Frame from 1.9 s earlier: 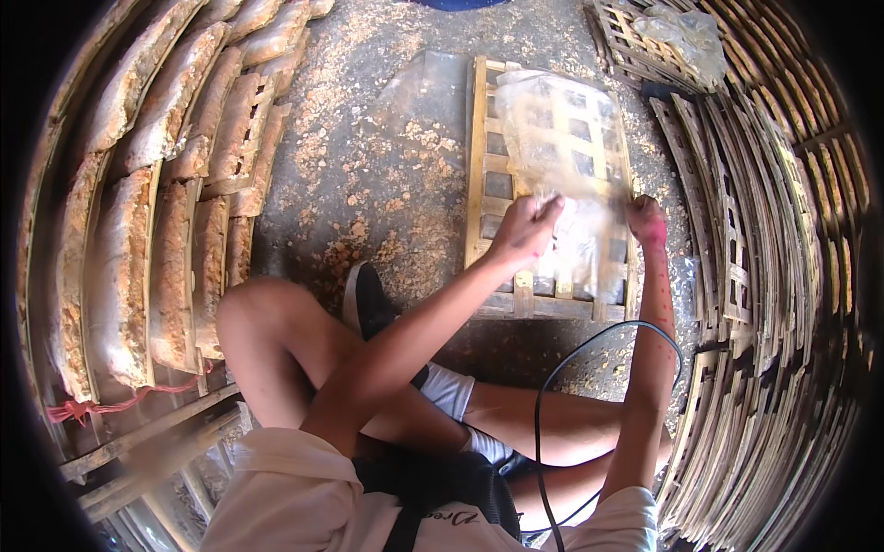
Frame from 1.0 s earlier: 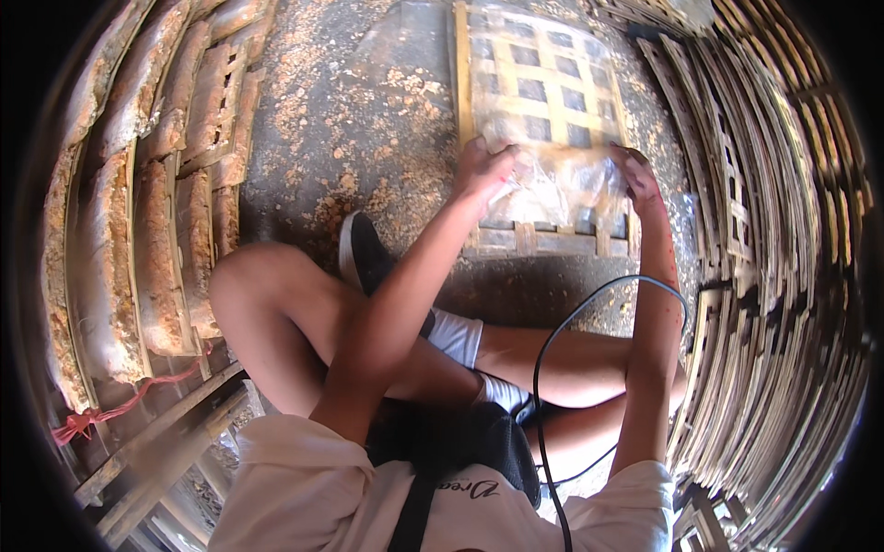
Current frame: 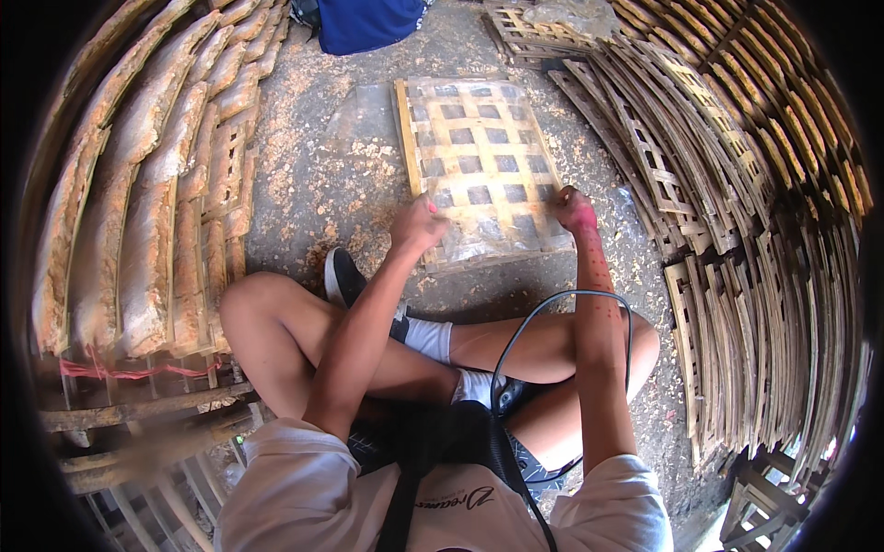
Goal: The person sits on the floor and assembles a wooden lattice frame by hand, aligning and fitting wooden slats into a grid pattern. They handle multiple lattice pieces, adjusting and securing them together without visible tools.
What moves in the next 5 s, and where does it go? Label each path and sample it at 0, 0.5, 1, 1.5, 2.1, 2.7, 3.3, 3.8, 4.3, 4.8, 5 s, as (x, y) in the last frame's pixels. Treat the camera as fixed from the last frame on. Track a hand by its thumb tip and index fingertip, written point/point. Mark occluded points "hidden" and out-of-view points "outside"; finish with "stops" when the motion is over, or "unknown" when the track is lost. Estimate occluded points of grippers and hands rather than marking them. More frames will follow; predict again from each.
left hand: (445, 223)/(431, 213) (456, 230)/(452, 218) (460, 233)/(458, 223) (451, 230)/(454, 220) (453, 228)/(457, 217) (449, 224)/(453, 213) (448, 226)/(445, 215) (453, 231)/(440, 233) (451, 228)/(440, 232) (444, 215)/(426, 214) (463, 213)/(438, 210)
right hand: (552, 201)/(562, 195) (571, 206)/(573, 203) (570, 205)/(578, 203) (566, 204)/(582, 212) (562, 229)/(573, 237) (566, 217)/(574, 229) (569, 223)/(576, 233) (572, 234)/(577, 239) (568, 239)/(573, 243) (710, 131)/(721, 135) (744, 163)/(757, 166)

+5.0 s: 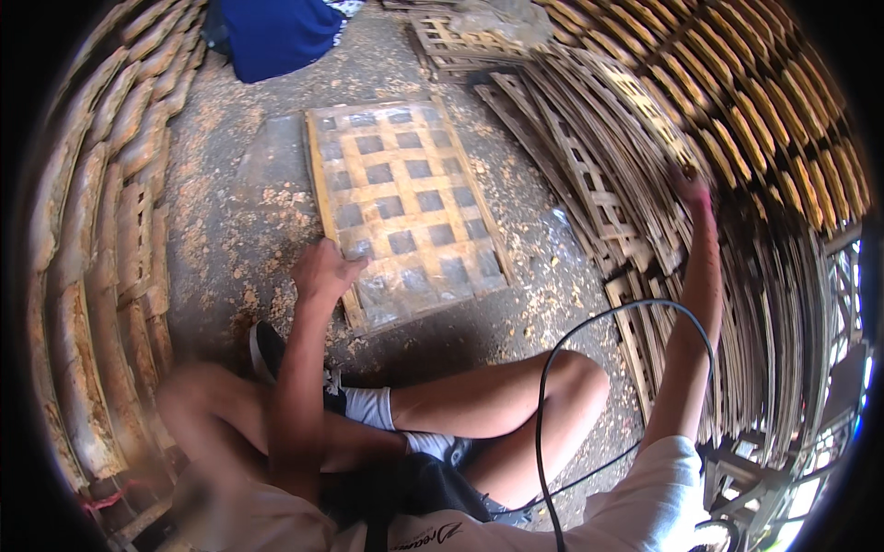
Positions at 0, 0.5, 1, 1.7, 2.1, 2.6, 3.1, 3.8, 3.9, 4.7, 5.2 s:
clear plastic sheet: (405, 207) (408, 202) (404, 200) (405, 201) (408, 198) (428, 244) stops
woven bamboo lattice tray: (649, 116) (647, 112) (639, 104) (650, 93) (662, 64) (637, 1) (316, 166) (332, 222) (334, 224) (508, 278) (718, 377)
left hand: (376, 263)/(350, 260) (368, 254)/(344, 268) (370, 253)/(344, 256) (375, 254)/(349, 258) (373, 247)/(351, 253) (330, 184)/(330, 185) (176, 202)/(223, 181) (175, 207)/(189, 207) (173, 209)/(186, 208) (235, 216)/(256, 205) (629, 307)/(610, 279)
right hand: (680, 166)/(693, 166) (671, 165)/(691, 162) (670, 163)/(679, 160) (690, 144)/(692, 137) (704, 129)/(708, 111) outside (406, 208)/(417, 178) (435, 277)/(437, 263) (440, 277)/(443, 262) (695, 314)/(713, 280) (760, 371)/(762, 364)

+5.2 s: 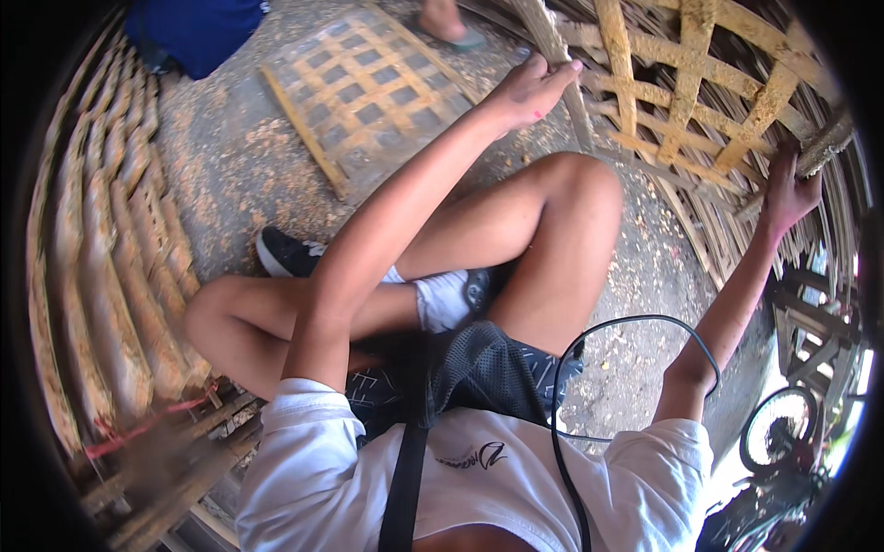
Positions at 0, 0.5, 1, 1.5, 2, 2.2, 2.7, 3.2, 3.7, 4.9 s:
woven bamboo lattice tray: (698, 76) (710, 244) (670, 260) (666, 249) (669, 246) (674, 250) (677, 246) (676, 243) (673, 243) (669, 244)
left hand: (581, 66)/(563, 60) (579, 162)/(574, 147) (552, 152)/(556, 148) (552, 153)/(552, 151) (551, 153)/(551, 150) (550, 152)/(549, 149) (549, 150)/(549, 150) (548, 152)/(549, 151) (555, 150)/(554, 144) (673, 159)/(662, 112)
right hand: (788, 136)/(788, 133) (781, 264)/(793, 273) (728, 268)/(743, 257) (725, 274)/(744, 260) (714, 238)/(729, 231) (743, 233)/(741, 224) (737, 225)/(728, 238) (723, 199)/(725, 228) (718, 191)/(720, 227) (715, 279)/(736, 303)

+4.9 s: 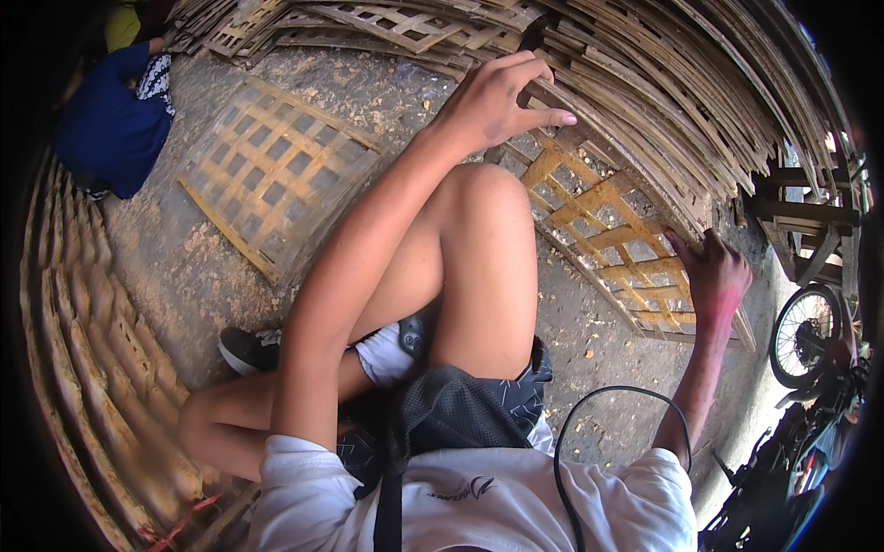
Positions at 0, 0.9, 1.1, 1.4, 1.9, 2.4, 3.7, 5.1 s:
woven bamboo lattice tray: (601, 221) (586, 194) (578, 188) (584, 185) (588, 179) (699, 117) (621, 175) (597, 158)
left hand: (571, 126)/(543, 78) (472, 93)/(463, 100) (471, 86)/(460, 94) (479, 85)/(464, 102) (476, 95)/(456, 92) (605, 87)/(570, 62) (638, 131)/(634, 100) (601, 111)/(598, 83)
right hand: (672, 236)/(705, 253) (719, 204)/(725, 195) (718, 215)/(719, 239) (691, 208)/(714, 227) (695, 203)/(718, 209) (707, 214)/(693, 226) (711, 191)/(732, 190) (683, 171)/(704, 168)

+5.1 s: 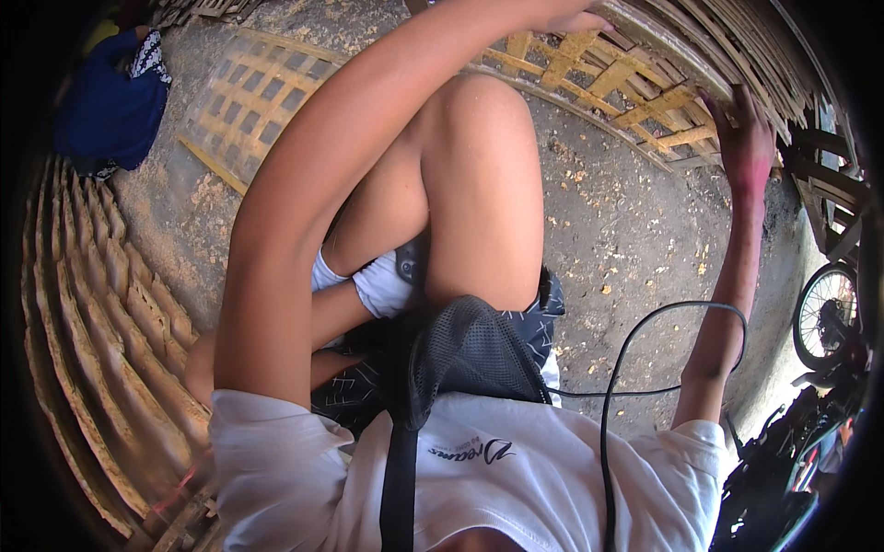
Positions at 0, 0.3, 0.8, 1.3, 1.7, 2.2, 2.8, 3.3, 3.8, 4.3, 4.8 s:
woven bamboo lattice tray: (608, 76) (599, 77) (565, 59) (526, 59) (551, 50) (548, 43) (552, 45) outside (221, 33) (172, 165) (142, 135)
left hand: (606, 22)/outside (567, 3)/outside (433, 10)/outside (431, 29)/(399, 13) outside outside outside (196, 81)/(162, 107) (95, 256)/(89, 235) (51, 274)/(57, 232) (79, 238)/(70, 226)
right hand: (711, 100)/(735, 102) (701, 98)/(726, 96) (646, 96)/(698, 73) (601, 85)/(655, 85) (617, 50)/(667, 64) (620, 37)/(668, 49) (633, 32)/(677, 49) unknown

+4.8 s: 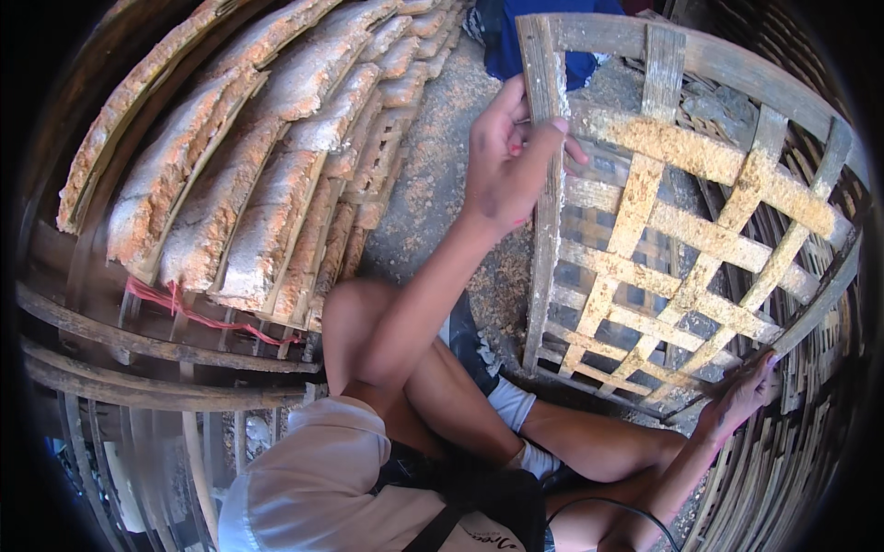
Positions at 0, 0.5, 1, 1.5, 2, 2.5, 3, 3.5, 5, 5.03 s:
woven bamboo lattice tray: (670, 228) (659, 229) (652, 225) (660, 232) (660, 233) (673, 234) (672, 235) (666, 227) (651, 269) (651, 270)
left hand: (561, 121)/(561, 85) (528, 122)/(527, 98) (508, 99)/(507, 108) (519, 81)/(499, 131) (518, 77)/(516, 72) (505, 78)/(511, 83) (541, 98)/(519, 56) (553, 114)/(523, 55) (548, 227)/(561, 209) (548, 227)/(560, 212)
right hand: (770, 355)/(754, 351) (779, 368)/(756, 357) (767, 363)/(747, 356) (764, 355)/(744, 349) (759, 358)/(739, 358) (760, 352)/(739, 353) (757, 352)/(738, 355) (754, 352)/(736, 355) (748, 353)/(739, 346) (747, 353)/(738, 346)

